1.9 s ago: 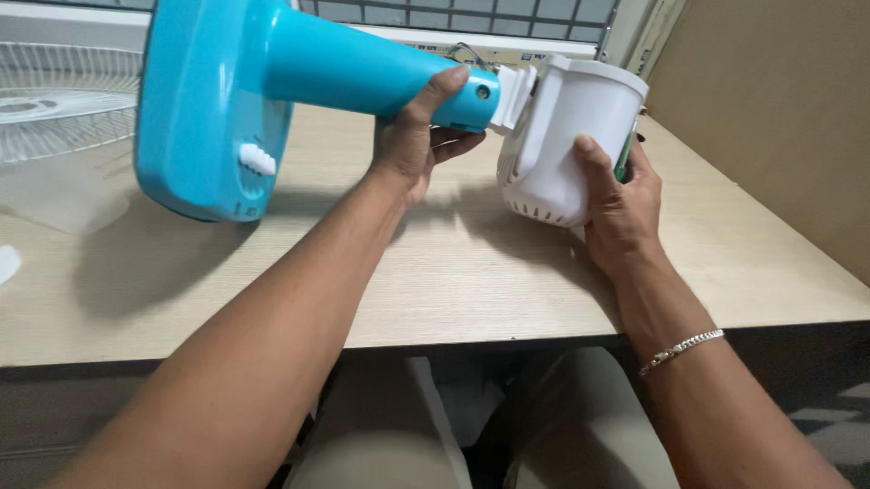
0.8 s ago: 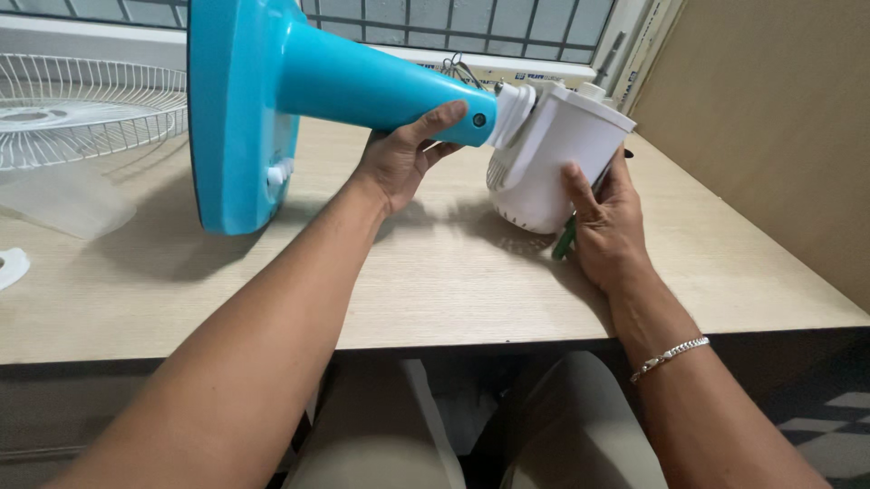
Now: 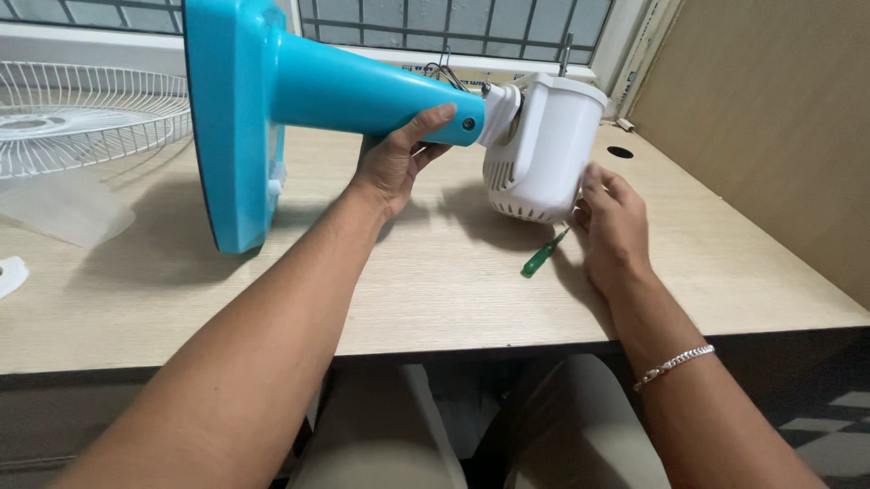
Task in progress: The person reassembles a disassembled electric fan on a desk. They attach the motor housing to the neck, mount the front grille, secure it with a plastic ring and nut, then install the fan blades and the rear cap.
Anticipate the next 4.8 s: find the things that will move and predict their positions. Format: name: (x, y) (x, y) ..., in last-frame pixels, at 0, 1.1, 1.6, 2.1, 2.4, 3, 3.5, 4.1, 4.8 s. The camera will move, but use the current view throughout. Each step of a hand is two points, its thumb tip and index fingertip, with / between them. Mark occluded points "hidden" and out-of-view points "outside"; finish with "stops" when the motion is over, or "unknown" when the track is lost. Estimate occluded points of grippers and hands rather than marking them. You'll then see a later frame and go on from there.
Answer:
left hand: (444, 121)/(436, 99) (466, 121)/(458, 100) (462, 125)/(457, 104) (460, 128)/(452, 106) (458, 127)/(453, 108) (459, 128)/(455, 105) (459, 125)/(454, 107) (459, 128)/(460, 108) (439, 121)/(435, 100)
right hand: (593, 169)/(575, 172) (547, 210)/(579, 164) (548, 214)/(585, 160) (548, 208)/(596, 148) (553, 201)/(600, 150) (558, 191)/(598, 155) (553, 196)/(594, 161) outside/(633, 15) outside/(503, 40)

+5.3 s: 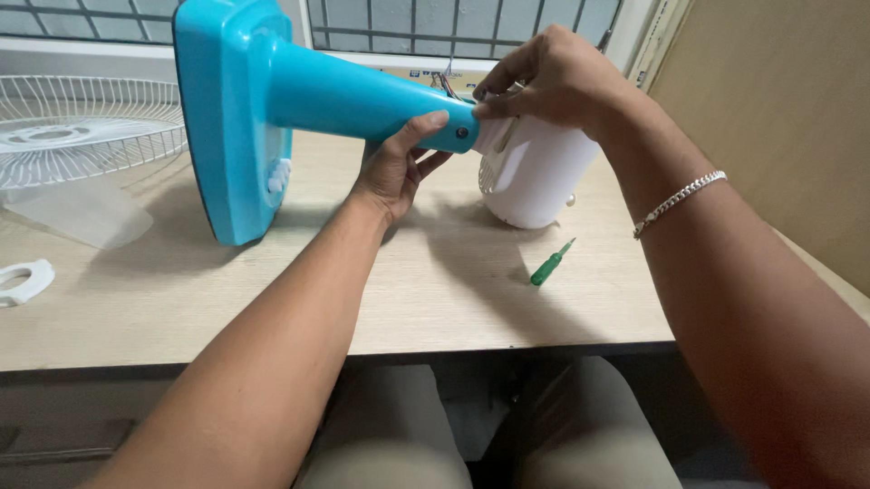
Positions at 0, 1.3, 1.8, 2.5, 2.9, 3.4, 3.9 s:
green screwdriver: (551, 264) (507, 194) (494, 163) (490, 156) (484, 154) (488, 153) (492, 155)
right hand: (480, 118)/(484, 91) (506, 184)/(495, 181) (504, 161)/(492, 162) (494, 149)/(484, 149) (478, 135)/(461, 165) (470, 146)/(495, 145) (482, 134)/(498, 158)

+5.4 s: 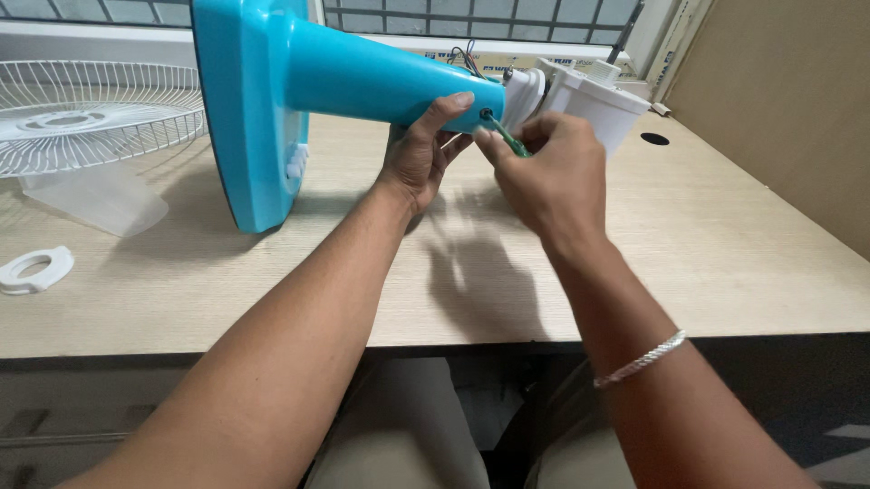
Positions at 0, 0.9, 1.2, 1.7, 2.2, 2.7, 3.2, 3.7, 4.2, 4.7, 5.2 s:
green screwdriver: (513, 141) (515, 137) (514, 138) (512, 136) (514, 154) (506, 140) (497, 150) (526, 238) (606, 234) (635, 259) (635, 259)
left hand: (463, 110)/(452, 85) (465, 110)/(453, 85) (467, 109)/(452, 86) (465, 110)/(451, 85) (466, 107)/(451, 83) (467, 109)/(457, 87) (469, 105)/(462, 89) (448, 95)/(459, 87) (444, 94)/(457, 89) (457, 98)/(457, 88) (480, 88)/(473, 80)
right hand: (489, 125)/(507, 149) (498, 124)/(513, 131) (504, 116)/(507, 130) (495, 126)/(503, 139) (500, 124)/(504, 141) (495, 127)/(494, 147) (490, 145)/(490, 167) (500, 246)/(519, 235) (599, 219)/(620, 218) (690, 67)/(602, 107) (686, 141)/(607, 113)

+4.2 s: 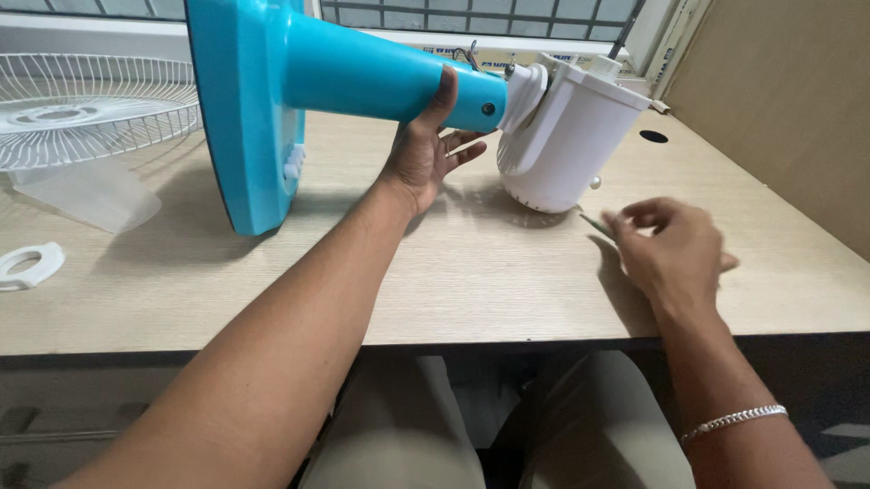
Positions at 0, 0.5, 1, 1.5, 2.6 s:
teal fan stand with white motor housing: (397, 80) (395, 84) (411, 72) outside (446, 23)
green screwdriver: (608, 232) (638, 255) stops
left hand: (446, 89)/(458, 85) (460, 93)/(459, 84) (484, 83)/(476, 76) outside outside/(536, 74)
right hand: (600, 217)/(622, 217) (694, 63)/(605, 105) (689, 138)/(610, 110) (710, 76)/(607, 85) outside

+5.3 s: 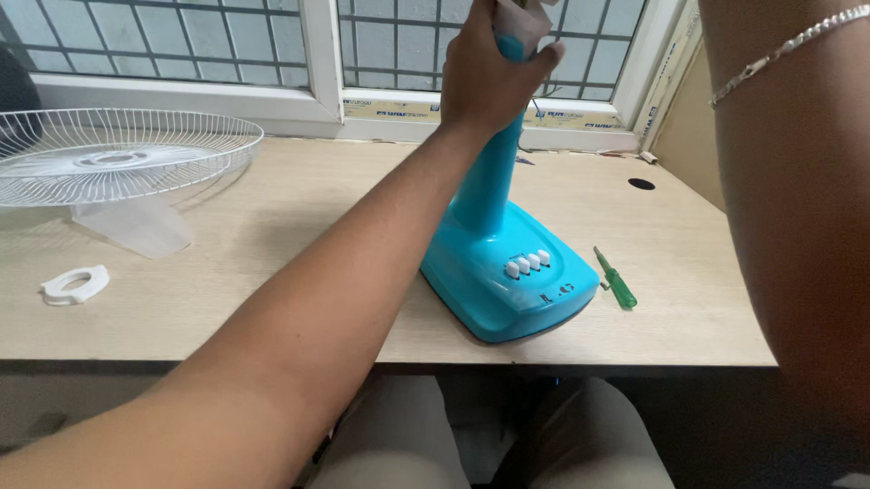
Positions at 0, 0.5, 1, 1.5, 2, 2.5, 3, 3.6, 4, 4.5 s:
teal fan stand with white motor housing: (492, 156) (499, 162) (502, 165) (502, 166) (496, 166) (465, 158) (414, 140) (421, 141) (433, 122) (487, 81)
left hand: (559, 48)/outside (560, 53)/(529, 12) (556, 63)/(523, 10) (552, 65)/(521, 15) (565, 77)/(520, 15) (522, 68)/(481, 23) (485, 39)/(406, 34) (460, 29)/(398, 48) (393, 5)/(388, 16) unknown

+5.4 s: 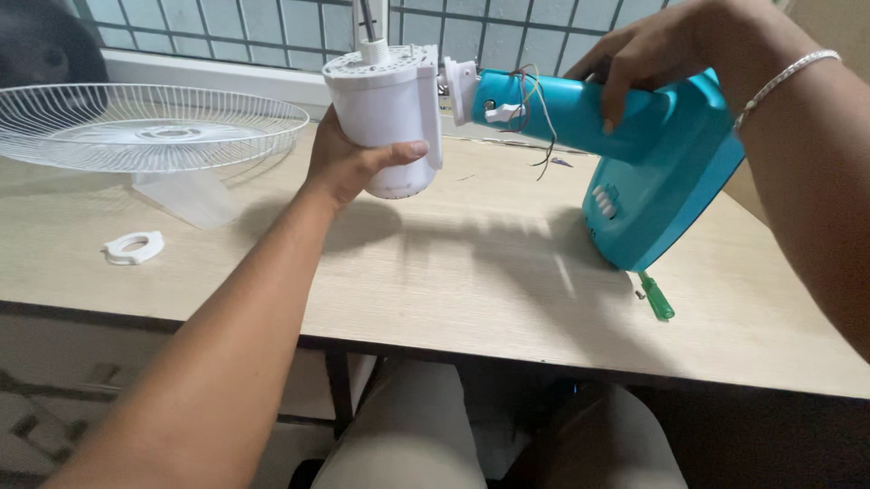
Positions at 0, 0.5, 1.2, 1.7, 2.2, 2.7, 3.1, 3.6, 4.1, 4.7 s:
teal fan stand with white motor housing: (564, 113) (547, 124) (554, 125) (560, 125) (567, 132) stops
left hand: (421, 150)/(388, 96) (422, 182)/(383, 126) (434, 192)/(396, 137) (445, 196)/(400, 132) (450, 197)/(405, 126) (344, 118)/(386, 114) (343, 131)/(349, 153) (356, 172)/(347, 180) (252, 139)/(252, 154) (75, 88)/(88, 156)
right hand: (607, 133)/(580, 73) (566, 172)/(548, 110) (556, 158)/(542, 88) (488, 116)/(474, 100) (503, 128)/(490, 67) (511, 197)/(497, 192) (444, 255)/(431, 252) (447, 247)/(436, 244) (327, 190)/(321, 200) (245, 126)/(260, 151)

